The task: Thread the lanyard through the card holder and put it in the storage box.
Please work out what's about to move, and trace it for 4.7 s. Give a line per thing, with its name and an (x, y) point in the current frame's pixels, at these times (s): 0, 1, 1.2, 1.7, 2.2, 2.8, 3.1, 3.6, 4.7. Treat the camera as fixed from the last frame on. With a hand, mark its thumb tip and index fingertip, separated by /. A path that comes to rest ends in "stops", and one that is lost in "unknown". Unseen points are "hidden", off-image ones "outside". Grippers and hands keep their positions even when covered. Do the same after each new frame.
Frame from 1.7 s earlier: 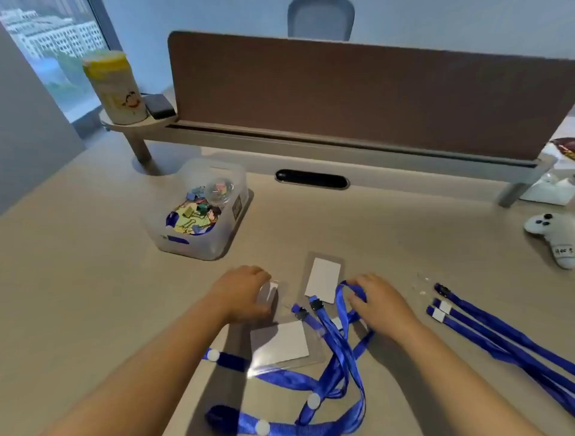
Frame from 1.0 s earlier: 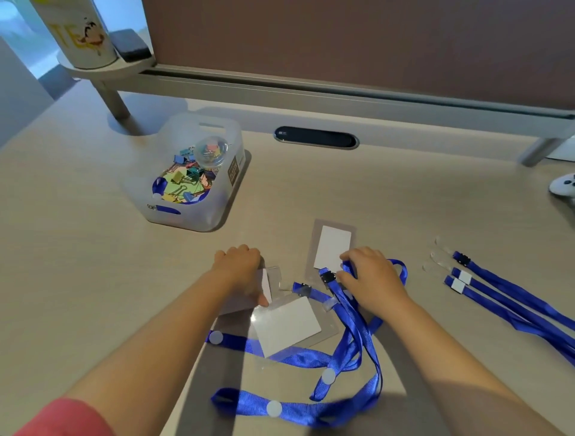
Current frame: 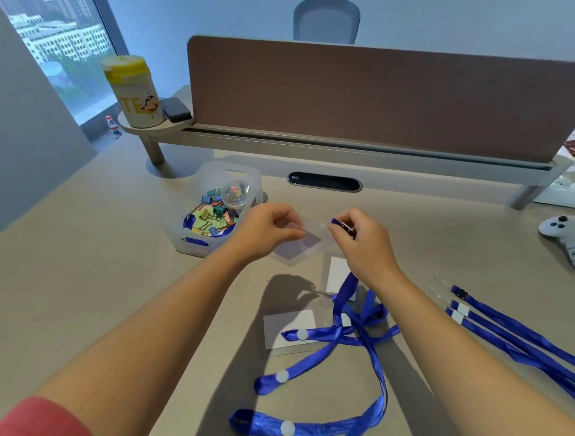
clear card holder with white card: (298, 245) (291, 253) (286, 261) (288, 265) (302, 234) (271, 122) (256, 101) (239, 92) (273, 245)
blue lanyard with white buckle: (344, 295) (343, 335) (342, 336) (339, 323) (329, 269) (326, 224) (335, 215) (315, 222) (320, 241)
left hand: (306, 229)/(302, 229) (310, 220)/(310, 211) (308, 221)/(310, 216) (305, 207)/(305, 210) (302, 202)/(305, 195) (266, 114)/(266, 113) (241, 113)/(241, 116) (221, 96)/(221, 113) (263, 236)/(265, 237)
right hand: (329, 219)/(329, 224) (314, 222)/(308, 227) (311, 225)/(307, 228) (311, 216)/(307, 224) (312, 195)/(306, 200) (283, 117)/(281, 131) (264, 90)/(269, 115) (255, 108)/(261, 126) (307, 265)/(312, 268)

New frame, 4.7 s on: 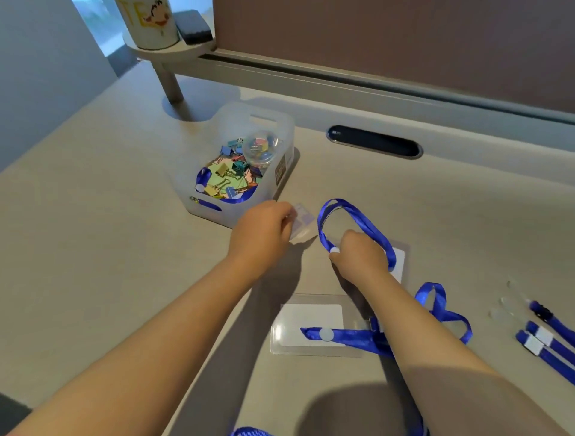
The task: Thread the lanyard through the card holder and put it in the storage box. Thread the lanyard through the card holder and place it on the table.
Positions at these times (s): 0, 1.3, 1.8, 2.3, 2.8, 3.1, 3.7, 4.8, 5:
clear card holder with white card: (301, 222) (155, 149) (354, 162) (532, 304) (511, 297) (480, 294) (393, 382) (370, 250) (367, 246)
blue lanyard with white buckle: (359, 218) (218, 184) stops
blue lanyard with white buckle: (550, 358) (550, 358) (550, 358) outside outside outside (454, 359) (423, 278) (414, 273)
left hand: (289, 209)/(291, 210) (137, 123)/(154, 123) (340, 147)/(345, 147) (515, 283)/(518, 275) (501, 277)/(504, 269) (491, 260)/(492, 243) (402, 360)/(406, 324) (367, 244)/(371, 218) (356, 246)/(357, 219)
right hand: (339, 247)/(345, 252) (220, 172)/(236, 145) (395, 193)/(404, 176) (544, 344)/(533, 340) (522, 329)/(528, 339) (558, 285)/(538, 290) (446, 386)/(438, 424) (404, 253)/(391, 275) (394, 260)/(380, 281)

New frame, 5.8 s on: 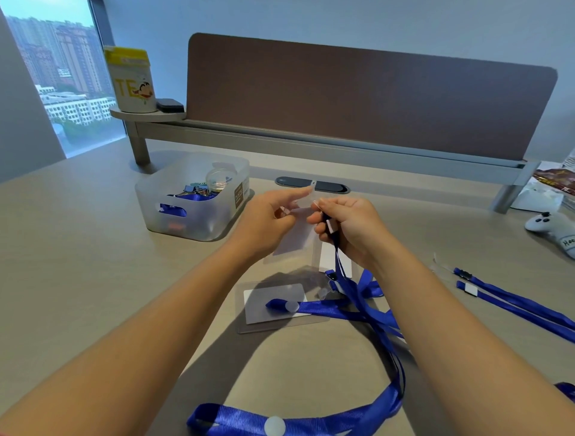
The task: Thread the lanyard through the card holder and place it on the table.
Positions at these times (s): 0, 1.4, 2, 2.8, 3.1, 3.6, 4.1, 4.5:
clear card holder with white card: (296, 230) (306, 233) (303, 214) (292, 180) (264, 160) (299, 155) (355, 154) (381, 138)
blue lanyard with white buckle: (359, 288) (364, 283) (352, 286) (346, 242) (379, 255) (416, 263) (476, 240) (529, 118)
left hand: (293, 202)/(305, 174) (305, 200)/(308, 206) (300, 183)/(303, 189) (299, 192)/(303, 200) (294, 191)/(296, 184) (316, 169)/(321, 172) (344, 169)/(353, 173) (375, 159)/(374, 159)
right hand: (316, 199)/(306, 209) (307, 205)/(301, 211) (304, 184)/(297, 193) (314, 194)/(311, 195) (340, 206)/(342, 186) (316, 219)/(307, 199) (453, 168)/(443, 164) (493, 128)/(485, 120)

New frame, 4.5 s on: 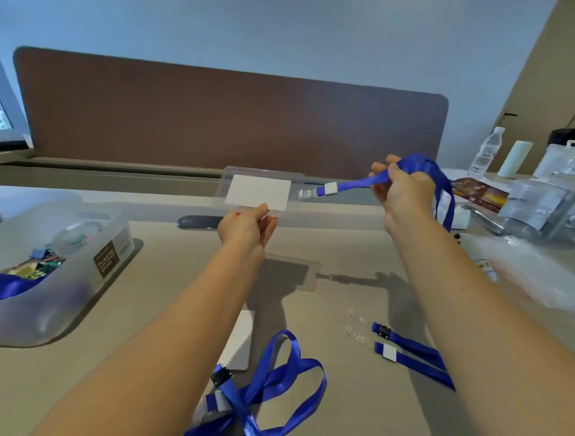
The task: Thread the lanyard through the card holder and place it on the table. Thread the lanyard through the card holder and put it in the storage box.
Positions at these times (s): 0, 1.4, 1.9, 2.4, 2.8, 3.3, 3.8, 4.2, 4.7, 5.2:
clear card holder with white card: (259, 191) (193, 277) stops
clear card holder with white card: (239, 340) (239, 340) (239, 340) (226, 311) (212, 291) (180, 317) (175, 299) (184, 317) (194, 332) (170, 350)
blue lanyard with black buckle: (239, 406) outside outside outside outside outside outside outside outside outside
blue lanyard with white buckle: (415, 168) (349, 290) stops
left hand: (268, 207)/(265, 209) (155, 435)/(153, 377) (178, 381)/(183, 320) (209, 307)/(214, 297) (182, 290)/(193, 274) (167, 305)/(171, 275) (153, 304)/(136, 289) (168, 312)/(167, 279) (172, 315)/(168, 292) (158, 302)/(165, 291)
right hand: (388, 167)/(379, 159) (216, 364)/(233, 364) (220, 357)/(226, 363) (260, 290)/(245, 304) (235, 320)/(225, 314) (198, 307)/(198, 312) (195, 303)/(187, 308) (191, 298)/(185, 296) (180, 305)/(174, 301) (178, 297)/(173, 294)

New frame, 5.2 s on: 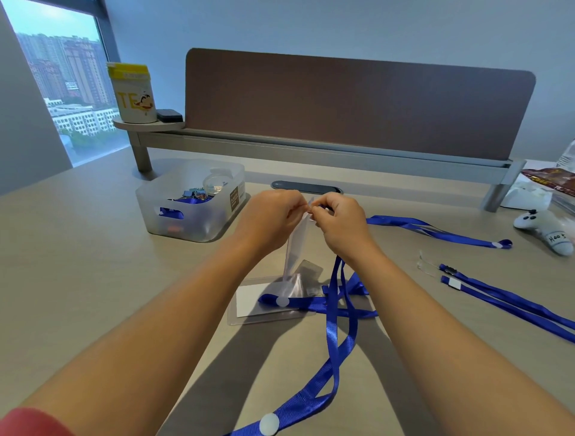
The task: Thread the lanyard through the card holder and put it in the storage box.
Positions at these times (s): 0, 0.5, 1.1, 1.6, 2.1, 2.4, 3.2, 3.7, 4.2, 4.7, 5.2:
clear card holder with white card: (296, 243) (299, 240) (288, 161) (285, 177) (289, 183) (279, 197) (274, 265) (263, 253) (187, 184) (125, 137) (130, 152)
blue lanyard with black buckle: (338, 342) (327, 336) (319, 288) (316, 279) (336, 293) (316, 292) (313, 326) (293, 300) (268, 218) (193, 152) (178, 182)
left hand: (307, 197)/(303, 198) (296, 188)/(298, 193) (278, 162)/(273, 152) (268, 188)/(273, 180) (277, 184)/(283, 171) (272, 186)/(272, 177) (265, 245)/(265, 234) (255, 231)/(253, 225) (172, 166)/(179, 159) (109, 134)/(114, 125) (116, 149)/(125, 141)
right hand: (315, 199)/(306, 202) (315, 194)/(305, 198) (305, 147)/(302, 163) (299, 184)/(300, 190) (318, 179)/(313, 175) (326, 181)/(322, 162) (324, 323)/(302, 291) (309, 290)/(302, 268) (262, 187)/(259, 188) (198, 141)/(199, 140) (191, 175)/(189, 170)

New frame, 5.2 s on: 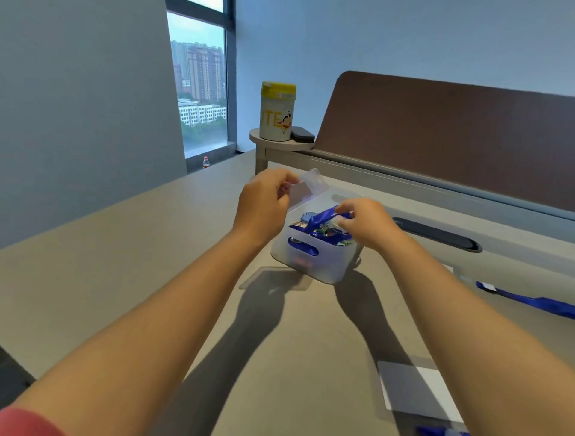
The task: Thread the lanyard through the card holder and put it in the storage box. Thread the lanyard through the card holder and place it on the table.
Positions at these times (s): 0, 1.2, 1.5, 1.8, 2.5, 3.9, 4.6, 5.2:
clear card holder with white card: (303, 190) outside outside outside outside outside outside outside
blue lanyard with black buckle: (323, 218) (347, 225) stops
left hand: (285, 183)/(292, 173) outside outside outside outside outside outside outside
right hand: (341, 214)/(334, 205) outside outside outside outside outside outside outside

